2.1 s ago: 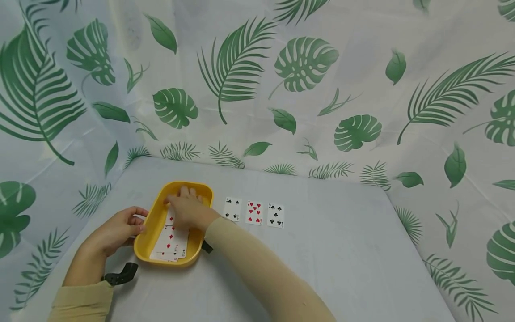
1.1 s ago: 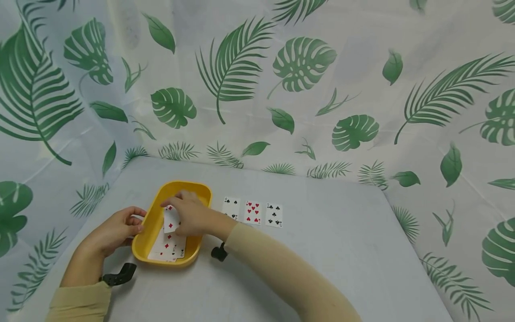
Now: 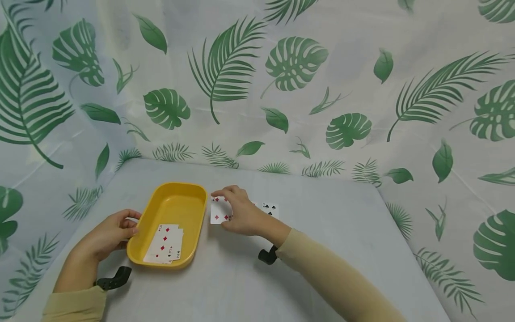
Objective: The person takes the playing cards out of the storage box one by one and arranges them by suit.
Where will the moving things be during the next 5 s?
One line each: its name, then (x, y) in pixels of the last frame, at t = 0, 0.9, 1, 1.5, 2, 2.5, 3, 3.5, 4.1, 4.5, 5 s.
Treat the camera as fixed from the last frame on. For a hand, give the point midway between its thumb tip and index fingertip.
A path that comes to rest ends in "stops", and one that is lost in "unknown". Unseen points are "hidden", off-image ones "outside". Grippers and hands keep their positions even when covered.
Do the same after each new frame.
four of diamonds card: (220, 210) (268, 213) (272, 215) (287, 219) (293, 217) stops
right hand: (226, 209) (273, 212) (277, 213) (293, 218) (301, 212) (301, 212) (287, 209) (260, 207) (213, 216) (185, 232) (170, 235)

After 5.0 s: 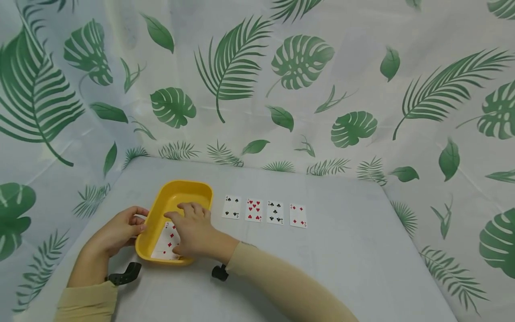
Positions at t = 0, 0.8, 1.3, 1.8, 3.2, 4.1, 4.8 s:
three of diamonds card: (169, 241) (163, 244) (162, 244) (161, 242) (167, 230) (195, 229) (235, 237)
right hand: (177, 233) (173, 239) (171, 240) (171, 242) (172, 230) (200, 227) (238, 235)

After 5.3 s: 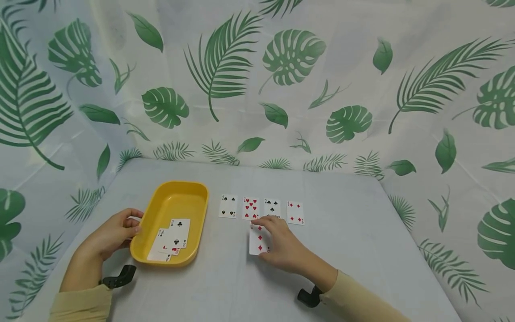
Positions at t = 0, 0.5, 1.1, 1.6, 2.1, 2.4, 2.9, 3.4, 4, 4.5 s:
three of diamonds card: (259, 240) (279, 245) (295, 243) stops
right hand: (264, 238) (284, 243) (301, 239) (303, 239) (290, 237) (272, 235) (235, 237) (202, 241) (174, 233) (168, 234)

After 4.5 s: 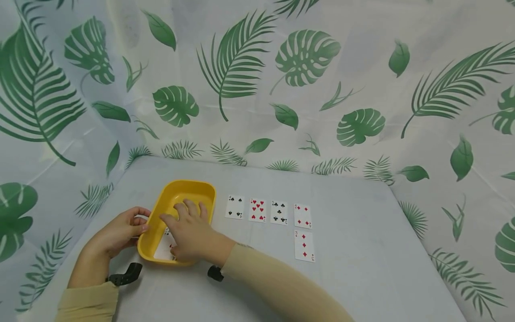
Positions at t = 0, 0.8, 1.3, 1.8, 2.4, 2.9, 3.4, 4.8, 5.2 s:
two of clubs card: hidden hidden hidden (176, 222) (175, 223) (174, 231) (177, 230) (247, 238) (267, 242)
right hand: (175, 233) (186, 237) (185, 237) (185, 237) (185, 237) (177, 231) (180, 228) (251, 235) (270, 241)

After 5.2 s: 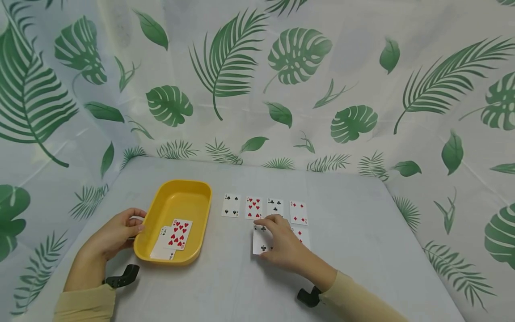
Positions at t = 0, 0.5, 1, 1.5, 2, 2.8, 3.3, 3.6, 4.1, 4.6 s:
two of clubs card: (262, 240) (274, 241) stops
ten of hearts card: (179, 233) (179, 233) (179, 233) (179, 233) (179, 233) (179, 233) (179, 233) (169, 238) stops
right hand: (266, 238) (278, 240) (278, 239) (273, 232) (250, 230) (193, 227) (171, 230) (175, 236) (180, 238) (177, 232)

